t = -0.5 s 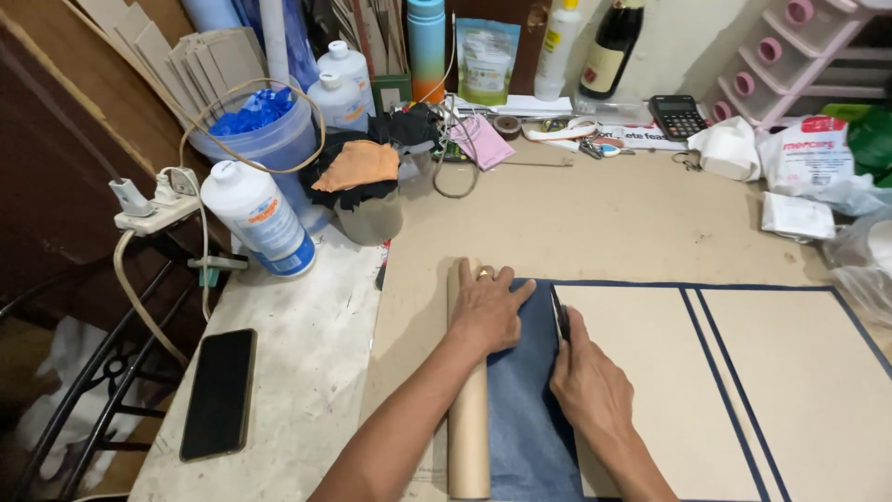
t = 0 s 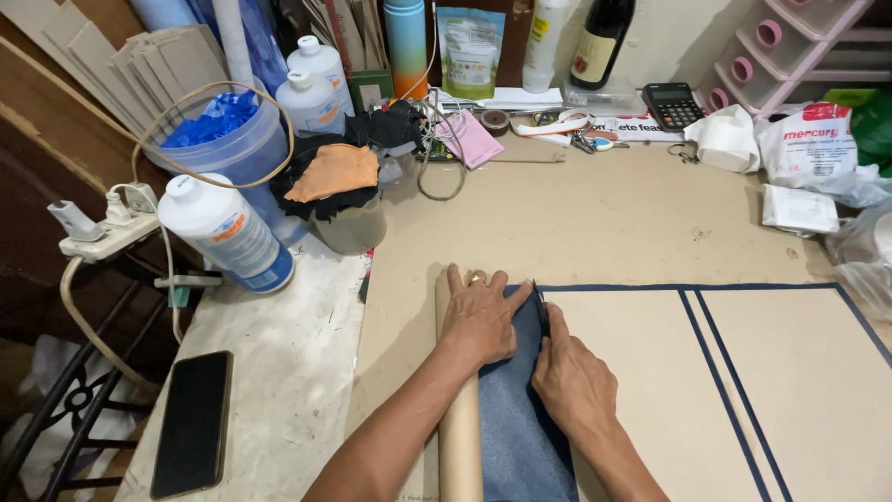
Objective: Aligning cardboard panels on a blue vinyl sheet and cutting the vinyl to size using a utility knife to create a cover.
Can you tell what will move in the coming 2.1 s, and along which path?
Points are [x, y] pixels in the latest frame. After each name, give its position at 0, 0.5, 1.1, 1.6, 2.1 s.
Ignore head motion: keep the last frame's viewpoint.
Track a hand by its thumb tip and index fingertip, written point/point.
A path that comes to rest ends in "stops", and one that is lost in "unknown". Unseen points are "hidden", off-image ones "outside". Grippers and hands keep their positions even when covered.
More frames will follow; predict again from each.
black utility knife: [544, 314] [540, 315] [549, 360] [558, 400] [565, 436]
right hand: [546, 343]/[552, 306] [544, 342]/[549, 304] [553, 391]/[559, 345] [561, 436]/[566, 382] [569, 477]/[575, 417]

